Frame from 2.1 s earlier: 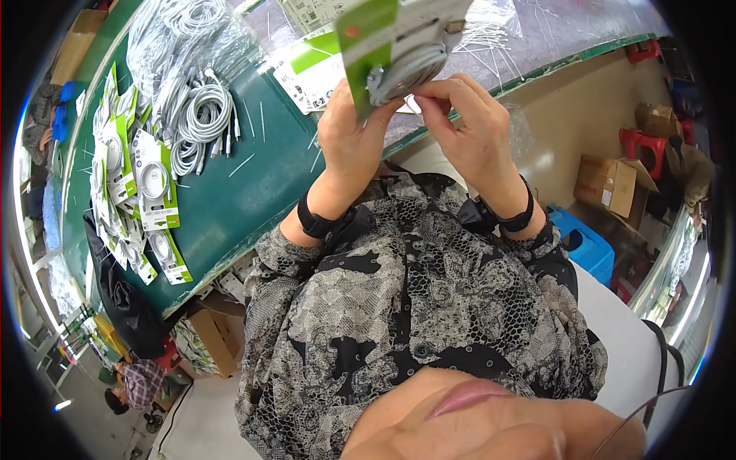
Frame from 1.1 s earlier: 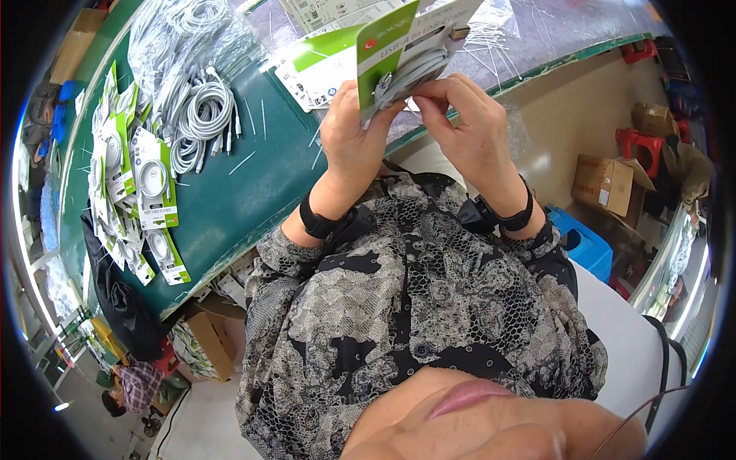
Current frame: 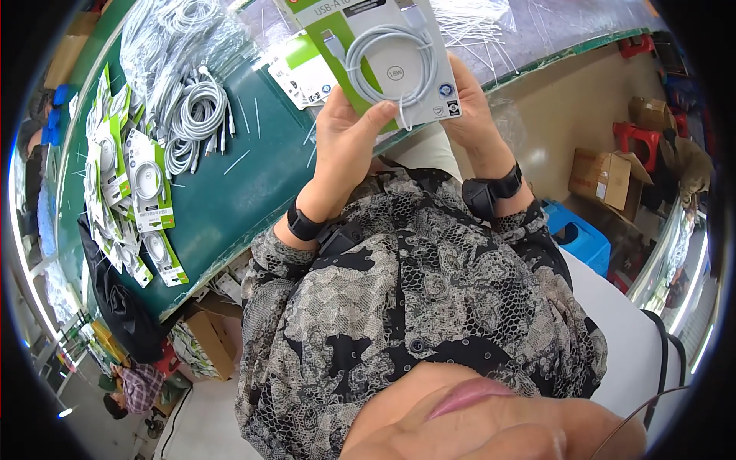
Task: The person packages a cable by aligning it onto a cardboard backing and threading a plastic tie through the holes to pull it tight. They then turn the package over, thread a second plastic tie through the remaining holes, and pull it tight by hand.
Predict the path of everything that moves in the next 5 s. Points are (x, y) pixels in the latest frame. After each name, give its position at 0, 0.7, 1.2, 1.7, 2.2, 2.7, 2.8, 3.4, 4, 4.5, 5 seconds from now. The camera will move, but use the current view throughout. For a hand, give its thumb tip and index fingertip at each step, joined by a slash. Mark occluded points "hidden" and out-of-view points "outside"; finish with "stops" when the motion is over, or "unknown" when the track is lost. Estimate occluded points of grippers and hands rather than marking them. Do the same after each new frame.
green and white card with mounted cable: (379, 52) (382, 50) (377, 48) (361, 57) (374, 80) (326, 91) (302, 106) (67, 177) hidden hidden hidden
coiled white USB cable: (200, 107) (200, 107) (200, 107) (200, 107) (200, 107) (200, 107) (200, 107) (199, 107) (238, 83) (243, 57) (299, 41)
left hand: (389, 104)/(377, 75) (388, 97)/(380, 66) (366, 64)/(368, 53) (358, 76)/(364, 74) (364, 92)/(371, 90) (318, 102)/(322, 103) (283, 114)/(291, 113) (214, 131)/(212, 117) (231, 123)/(240, 98) (256, 96)/(262, 65) (252, 76)/(284, 49)
right hand: (417, 97)/(415, 55) (416, 92)/(416, 73) (393, 120)/(387, 112) (420, 80)/(415, 74) (377, 86)/(374, 76) (399, 32)/(395, 19) (380, 49)/(373, 39) (335, 97)/(325, 93) (256, 71)/(249, 72) (273, 50)/(256, 52) (344, 38)/(317, 45)

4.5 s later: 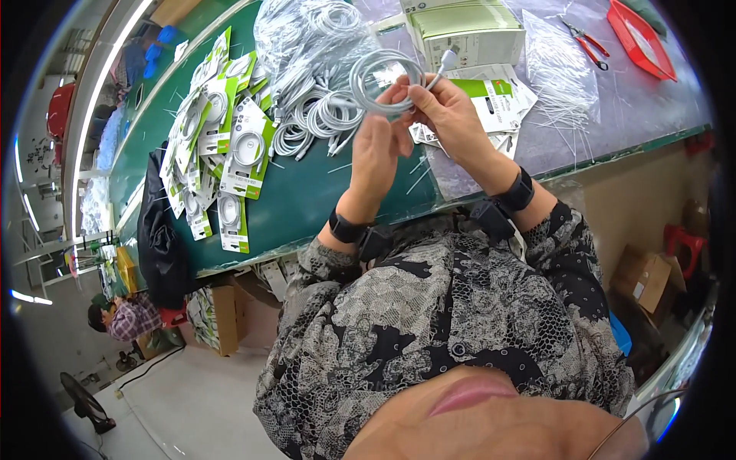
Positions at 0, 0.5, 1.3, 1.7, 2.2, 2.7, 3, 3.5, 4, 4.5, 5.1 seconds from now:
coiled white USB cable: (386, 82) (433, 85) (442, 103) (437, 114) (443, 115) (439, 112) (444, 117) (451, 124) (455, 131) (445, 123) (454, 134)
left hand: (391, 119)/(400, 95) (391, 101)/(420, 88) (412, 109)/(432, 112) (410, 112)/(427, 119) (419, 115)/(441, 119) (416, 116)/(436, 121) (423, 122)/(440, 125) (433, 131)/(447, 133) (433, 136)/(455, 136) (426, 129)/(440, 133) (444, 142)/(457, 134)
right hand: (417, 87)/(399, 82) (470, 95)/(446, 94) (482, 104)/(455, 96) (474, 114)/(448, 107) (476, 118)/(455, 109) (480, 120)/(471, 108) (481, 122)/(483, 110) (479, 125)/(484, 123) (486, 121)/(482, 113) (494, 132)/(496, 125) (500, 132)/(490, 132)

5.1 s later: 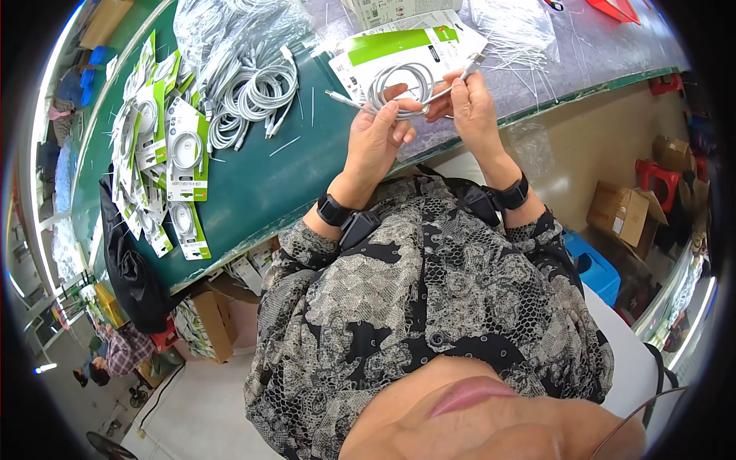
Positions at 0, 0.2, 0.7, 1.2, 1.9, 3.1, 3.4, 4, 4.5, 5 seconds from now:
coiled white USB cable: (400, 89) (408, 102) (420, 117) (440, 122) (450, 89) (466, 54) (439, 65) (452, 86) (430, 130) (423, 197)
green and white cardboard backing: (405, 54) (405, 54) (405, 54) (405, 54) (405, 54) (405, 54) (426, 72) (425, 80) (410, 108) (399, 168)
left hand: (390, 98)/(403, 88) (397, 106)/(410, 100) (414, 103)/(420, 113) (423, 98)/(435, 127) (436, 105)/(441, 118) (392, 98)/(386, 78) (437, 90)/(437, 80) (436, 96)/(435, 81) (423, 145)/(421, 124) (416, 210)/(412, 175)
right hand: (452, 81)/(441, 82) (446, 80)/(431, 83) (436, 97)/(436, 86) (460, 114)/(443, 116) (473, 86)/(458, 85) (485, 82)/(466, 75) (459, 92)/(442, 81) (472, 123)/(471, 98) (455, 166)/(446, 147) (431, 230)/(414, 186)

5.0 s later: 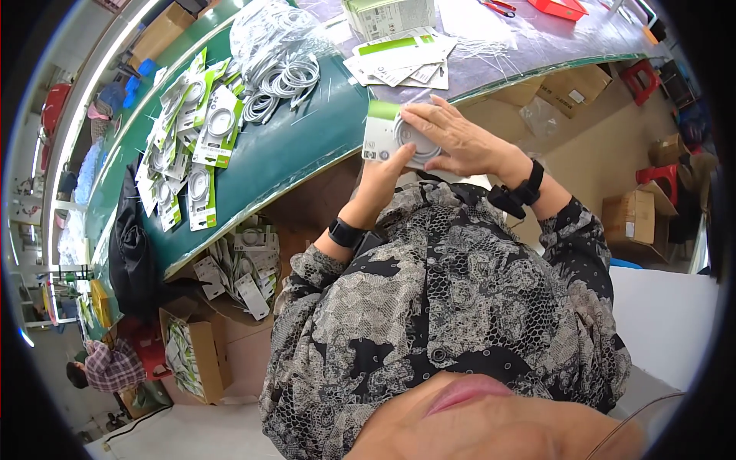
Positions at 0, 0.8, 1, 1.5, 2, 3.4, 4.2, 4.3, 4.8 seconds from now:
coiled white USB cable: (416, 136) (403, 141) (388, 121) (398, 94) (399, 96) (401, 95) (385, 51) stops
green and white cardboard backing: (397, 133) (377, 133) (366, 120) (381, 98) (384, 97) (404, 96) (398, 57) (400, 53) (406, 52)
white plastic tie: hidden hidden hidden hidden hidden (476, 63) (452, 94) (437, 91) (425, 85)
left hand: (412, 148)/(406, 127) (400, 147)/(398, 132) (380, 131)/(384, 120) (380, 97)/(387, 91) (380, 97)/(389, 92) (394, 102)/(394, 93) (377, 58)/(384, 51) (377, 54)/(385, 48) (377, 56)/(390, 51)
right hand: (430, 173)/(405, 114) (414, 151)/(398, 118) (396, 128)/(380, 105) (415, 122)/(405, 92) (417, 117)/(404, 99) (486, 66)/(491, 65) (469, 94)/(467, 91) (453, 97)/(452, 95) (441, 94)/(440, 93)

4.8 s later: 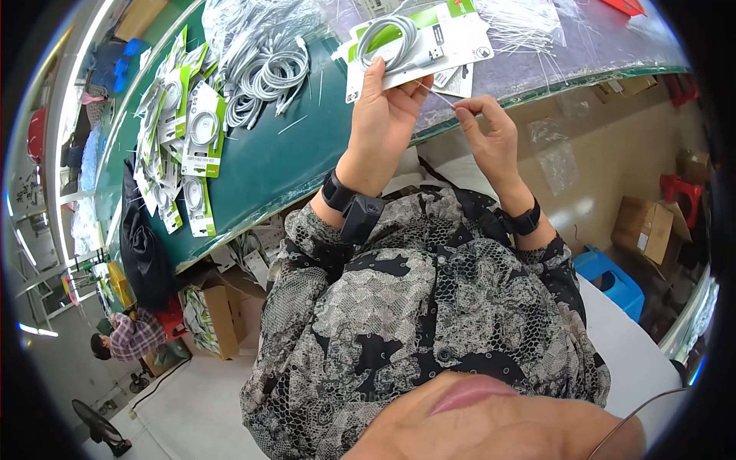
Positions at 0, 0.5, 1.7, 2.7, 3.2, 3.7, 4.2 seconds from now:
coiled white USB cable: (388, 44) (386, 48) (378, 48) (368, 50) (379, 55) (389, 61) (400, 67)
green and white cardboard backing: (416, 48) (413, 50) (409, 48) (378, 54) (362, 52) (366, 55) (434, 84)
white plastic tie: (438, 95) (430, 94) hidden (402, 92) (395, 94) hidden hidden
left hand: (375, 57)/(395, 48) (372, 62)/(391, 53) (366, 64)/(389, 57) (362, 71)/(376, 78) (353, 69)/(363, 74) (354, 70)/(365, 76) (387, 88)/(414, 84)

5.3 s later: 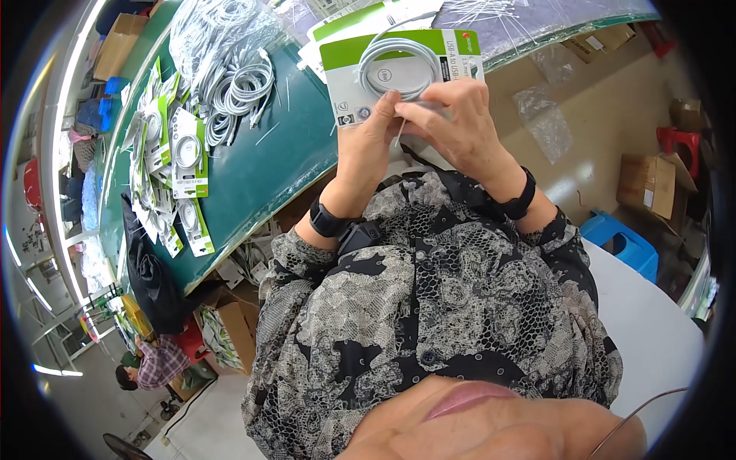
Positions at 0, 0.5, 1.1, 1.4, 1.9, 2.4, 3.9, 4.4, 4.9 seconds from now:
coiled white USB cable: (398, 70) (420, 84) hidden hidden hidden hidden (380, 66) (386, 68) (425, 83)
green and white cardboard backing: (400, 76) (408, 79) (457, 114) (472, 137) (477, 154) (462, 146) (362, 62) (360, 62) (396, 94)
white plastic tie: (400, 127) hidden hidden hidden hidden hidden (389, 77) (385, 82) hidden
left hand: (390, 97)/(389, 84) (404, 109)/(389, 84) (424, 125)/(425, 100) (428, 137)/(441, 120) (433, 154)/(448, 139) (425, 145)/(436, 125) (369, 89)/(360, 69) (375, 92)/(362, 71) (393, 113)/(369, 90)
right hand: (423, 113)/(412, 102) (429, 109)/(420, 99) (425, 125)/(425, 92) (425, 149)/(419, 98) (454, 149)/(429, 92) (443, 130)/(433, 109) (413, 84)/(403, 73) (414, 90)/(402, 81) (417, 102)/(415, 89)

